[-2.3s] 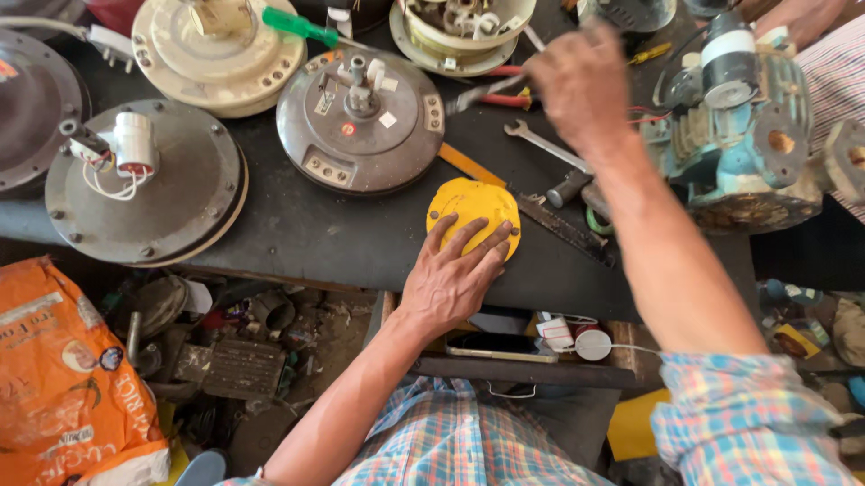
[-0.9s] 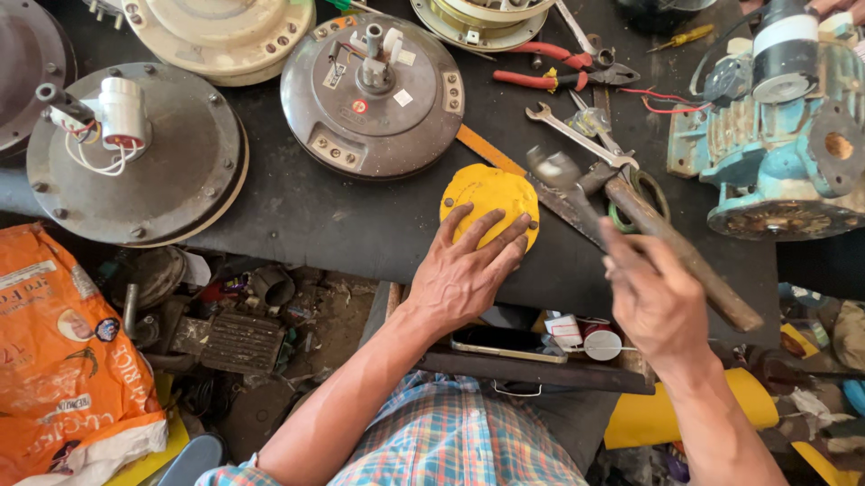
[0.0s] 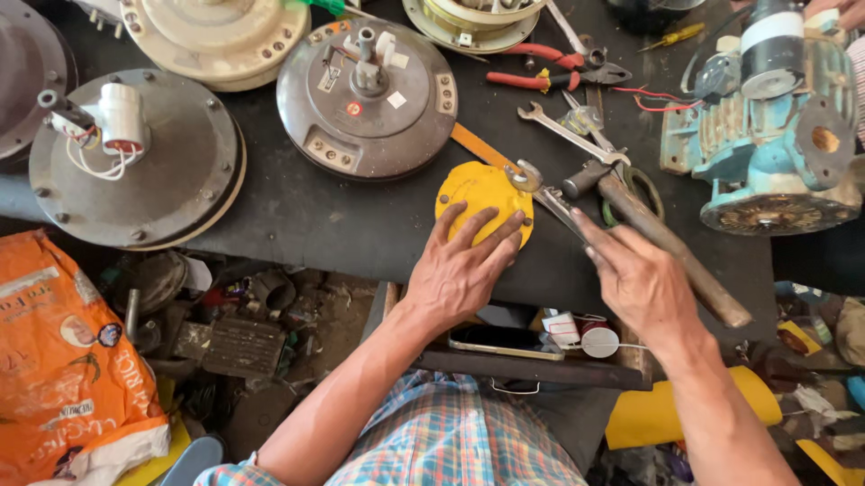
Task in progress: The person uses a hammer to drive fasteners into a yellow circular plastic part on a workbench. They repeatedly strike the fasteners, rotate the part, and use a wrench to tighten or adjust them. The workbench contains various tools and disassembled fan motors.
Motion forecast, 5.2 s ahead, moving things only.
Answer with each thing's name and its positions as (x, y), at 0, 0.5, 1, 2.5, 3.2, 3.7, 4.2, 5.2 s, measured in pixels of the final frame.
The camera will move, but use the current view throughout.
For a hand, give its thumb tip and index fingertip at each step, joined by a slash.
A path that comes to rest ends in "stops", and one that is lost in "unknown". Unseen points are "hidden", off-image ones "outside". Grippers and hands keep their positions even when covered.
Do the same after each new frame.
large open-ended steel wrench: (570, 221) (575, 216) (591, 209) (573, 215) (600, 213) (615, 279) (569, 248) (588, 248)
right hand: (605, 254)/(587, 213) (602, 249)/(587, 206) (595, 246)/(588, 206) (593, 244)/(577, 204) (609, 255)/(611, 202) (613, 328)/(628, 268) (592, 291)/(588, 248) (599, 297)/(601, 252)

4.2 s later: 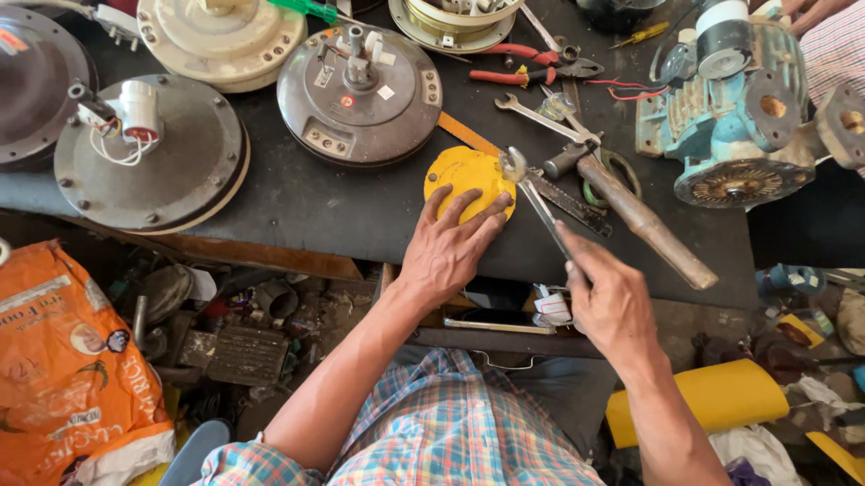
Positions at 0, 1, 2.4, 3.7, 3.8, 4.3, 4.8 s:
large open-ended steel wrench: (549, 223) (567, 224) (554, 216) (549, 195) (552, 185) (551, 185) (546, 193)
left hand: (478, 238)/(500, 215) (486, 236)/(498, 212) (476, 245)/(481, 149) (493, 237)/(491, 185) stops
right hand: (573, 262)/(565, 221) (580, 269)/(578, 226) (571, 253)/(567, 212) (573, 231)/(561, 195) (575, 228)/(565, 192) (577, 227)/(561, 192) (577, 224)/(558, 188)

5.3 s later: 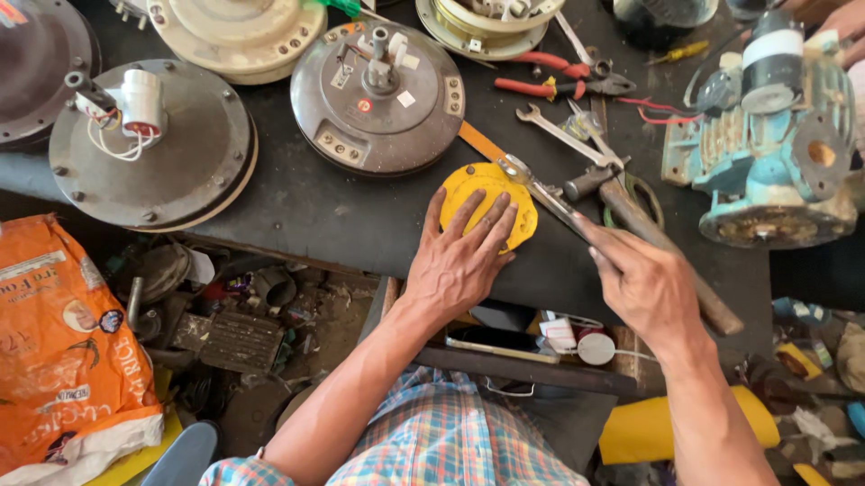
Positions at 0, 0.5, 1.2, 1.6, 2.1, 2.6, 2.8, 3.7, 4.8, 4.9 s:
large open-ended steel wrench: (565, 215) (562, 211) (569, 199) (560, 206) (561, 207) (569, 195) (576, 192) (561, 211) (569, 216) (579, 208)
right hand: (595, 254)/(581, 215) (597, 249)/(581, 210) (598, 241)/(582, 203) (592, 241)/(577, 205) (600, 238)/(582, 200) (595, 237)/(583, 196) (596, 236)/(583, 198) (594, 240)/(584, 198) (607, 250)/(595, 211) (605, 248)/(594, 208)

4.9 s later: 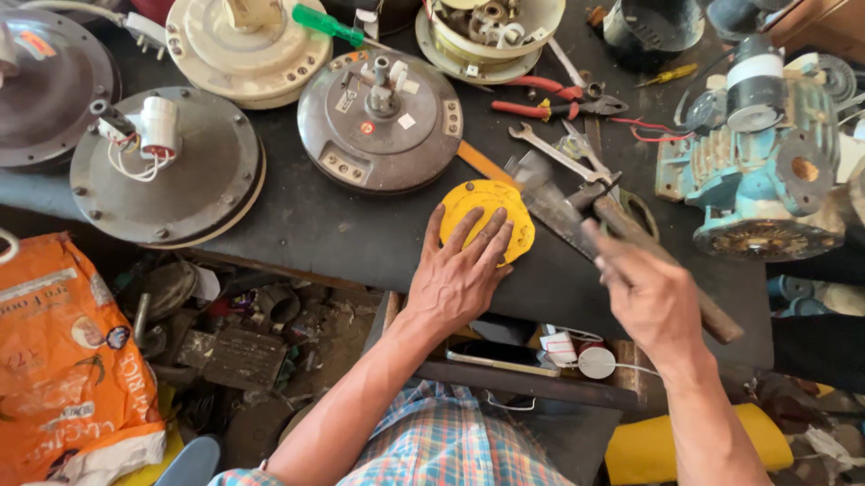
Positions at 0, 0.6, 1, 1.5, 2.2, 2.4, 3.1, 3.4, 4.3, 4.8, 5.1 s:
large open-ended steel wrench: (573, 223) (578, 217) (565, 224) (573, 212) (561, 223) (563, 215) (559, 223) (561, 211) (574, 201) (562, 219) (567, 225)
right hand: (599, 261)/(587, 223) (599, 263)/(584, 225) (594, 261)/(584, 224) (597, 256)/(579, 215) (593, 253)/(576, 219) (594, 249)/(579, 214) (592, 249)/(572, 214) (593, 245)/(575, 209) (605, 245)/(581, 208) (598, 246)/(578, 214) (602, 255)/(581, 219)

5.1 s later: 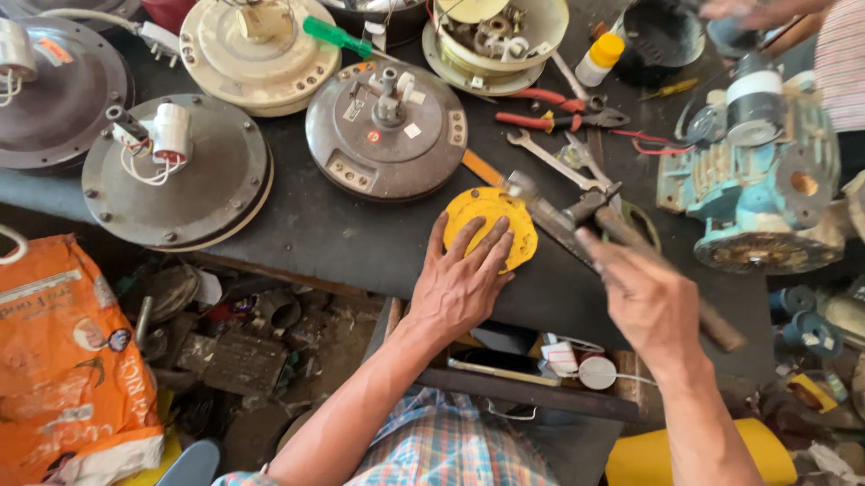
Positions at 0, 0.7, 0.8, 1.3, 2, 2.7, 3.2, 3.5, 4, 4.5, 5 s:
large open-ended steel wrench: (568, 234) (598, 246) (610, 257) (610, 335) (588, 295) (570, 288) (580, 270) (573, 272) (589, 257) (572, 255) (542, 253)
left hand: (506, 275)/(507, 232) (508, 275)/(507, 228) (510, 279)/(505, 220) (509, 279)/(480, 179) (521, 287)/(487, 178) (520, 287)/(485, 173) (519, 288)/(482, 172) (519, 287)/(482, 172) (519, 287)/(482, 172) (520, 284)/(473, 170) (521, 285)/(462, 168)
right hand: (602, 263)/(581, 228) (615, 284)/(612, 246) (625, 303)/(630, 261) (614, 394)/(632, 338) (598, 347)/(606, 311) (593, 332)/(596, 298) (596, 324)/(599, 288) (595, 323)/(598, 285) (598, 312)/(600, 276) (588, 298)/(586, 263) (569, 291)/(566, 258)

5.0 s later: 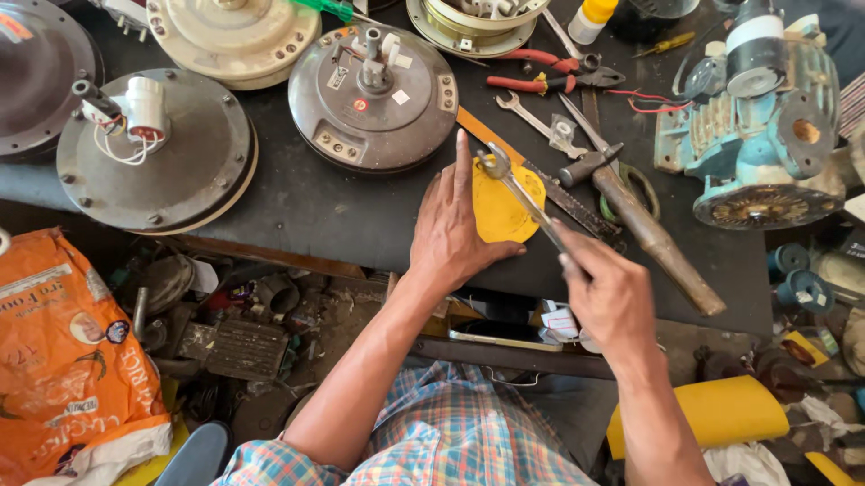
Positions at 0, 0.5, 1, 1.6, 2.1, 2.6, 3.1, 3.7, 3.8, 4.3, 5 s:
large open-ended steel wrench: (539, 219) (543, 215) (568, 214) (557, 223) (552, 215) (570, 216) (599, 240) (582, 245) (575, 243) (574, 246) (597, 231)
right hand: (568, 256)/(564, 222) (581, 255)/(576, 219) (591, 260)/(587, 223) (588, 265)/(583, 228) (590, 253)/(580, 215) (599, 260)/(593, 222) (617, 289)/(611, 251) (614, 291)/(606, 253) (611, 291)/(599, 253) (613, 287)/(605, 252) (613, 284)/(609, 246)

